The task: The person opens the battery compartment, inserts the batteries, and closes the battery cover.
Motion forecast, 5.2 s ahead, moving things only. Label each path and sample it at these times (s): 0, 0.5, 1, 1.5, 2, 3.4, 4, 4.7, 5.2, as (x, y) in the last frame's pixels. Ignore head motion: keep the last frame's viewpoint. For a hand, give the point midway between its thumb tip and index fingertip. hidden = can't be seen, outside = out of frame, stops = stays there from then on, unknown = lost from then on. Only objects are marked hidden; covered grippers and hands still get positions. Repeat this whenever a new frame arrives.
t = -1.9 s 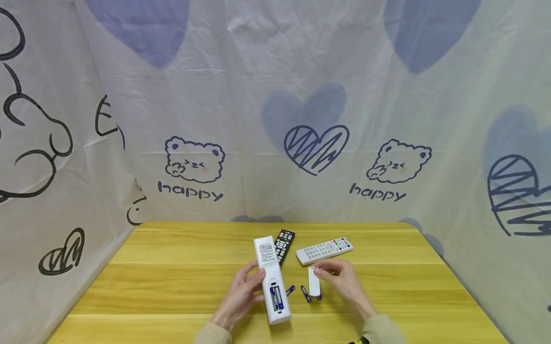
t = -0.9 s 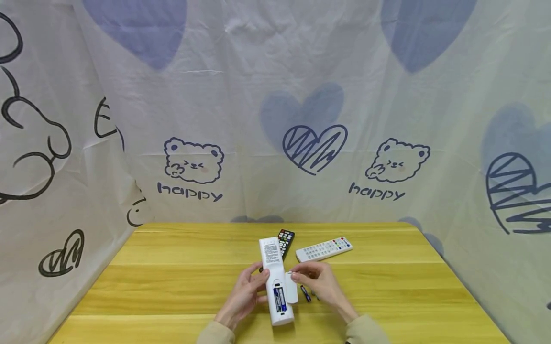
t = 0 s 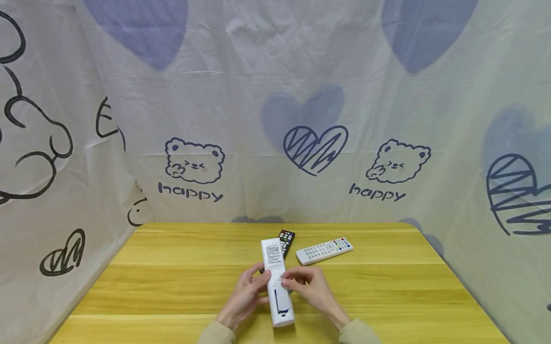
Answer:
large white remote control: (277, 281) (277, 281) (278, 281) (278, 281) (278, 283) (278, 283) (271, 282) (247, 276) (224, 267)
left hand: (271, 263) (271, 263) (271, 263) (271, 264) (272, 264) (272, 265) (266, 264) (250, 259) (229, 252)
right hand: (280, 274) (279, 278) (279, 275) (278, 279) (278, 280) (281, 279) (290, 273) (301, 271) (304, 272)

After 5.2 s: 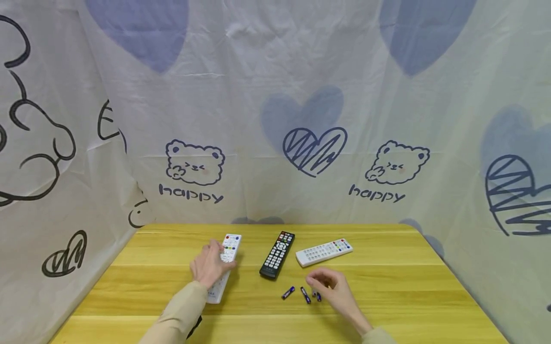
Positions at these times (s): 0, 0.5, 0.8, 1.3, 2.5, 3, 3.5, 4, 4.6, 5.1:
large white remote control: (224, 268) (214, 258) (216, 254) (208, 267) stops
black remote control: (277, 255) (277, 255) (277, 255) (277, 255) (278, 247) (277, 249) (267, 243) (261, 246) (257, 252) (256, 260)
left hand: (229, 253) (216, 250) (215, 251) (235, 244) (276, 255) (272, 254) (265, 247) (264, 248) (260, 254) (262, 261)

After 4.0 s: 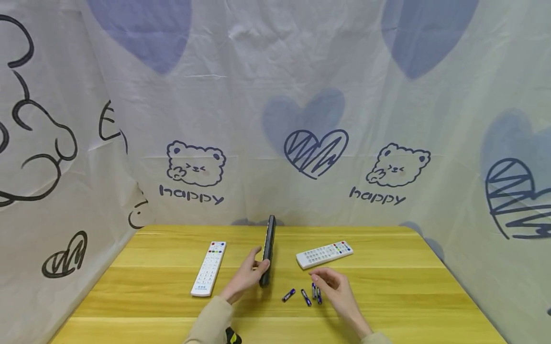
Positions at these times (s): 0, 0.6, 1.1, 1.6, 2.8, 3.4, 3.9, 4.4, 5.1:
black remote control: (268, 250) (264, 258) (264, 265) (264, 270) (272, 274) stops
black battery cover: hidden (269, 278) (270, 287) (268, 290) (276, 294) (278, 295) (279, 295) stops
left hand: (264, 250) (261, 256) (262, 262) (259, 258) (265, 258) stops
right hand: (307, 270) (306, 269) (307, 269) (307, 269) (281, 275) (273, 278) (274, 280) (274, 280) (279, 277)

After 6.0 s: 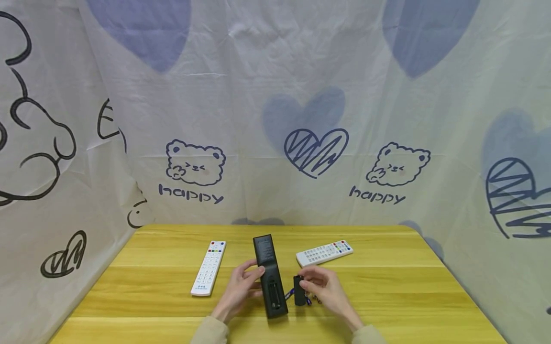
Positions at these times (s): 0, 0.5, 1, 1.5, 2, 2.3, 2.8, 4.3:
black battery cover: (300, 290) (314, 289) (330, 289) (337, 289) (340, 290) hidden hidden hidden
blue battery: hidden hidden (319, 295) (319, 295) (319, 295) (319, 295) (319, 294) (317, 284)
right hand: (296, 273) (309, 270) (324, 272) (331, 273) (332, 274) (320, 280) (312, 283) (310, 278)

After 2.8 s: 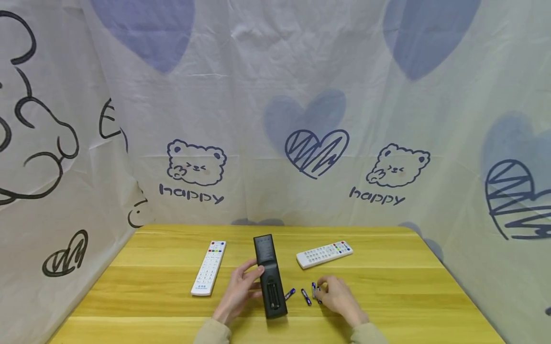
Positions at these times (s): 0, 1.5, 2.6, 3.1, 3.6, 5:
blue battery: (319, 294) (317, 284) (287, 289) (285, 287) (284, 290) (282, 294)
right hand: (312, 283) (310, 278) (285, 285) (286, 288) (286, 291) (305, 278)

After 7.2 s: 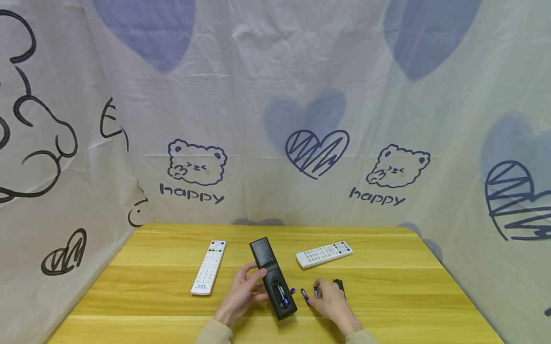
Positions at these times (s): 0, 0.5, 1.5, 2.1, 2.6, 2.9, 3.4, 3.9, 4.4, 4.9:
blue battery: (316, 291) (312, 287) (291, 282) (281, 289) (280, 293) (280, 294) (282, 297) stops
right hand: (308, 287) (306, 281) (286, 277) (278, 283) stops

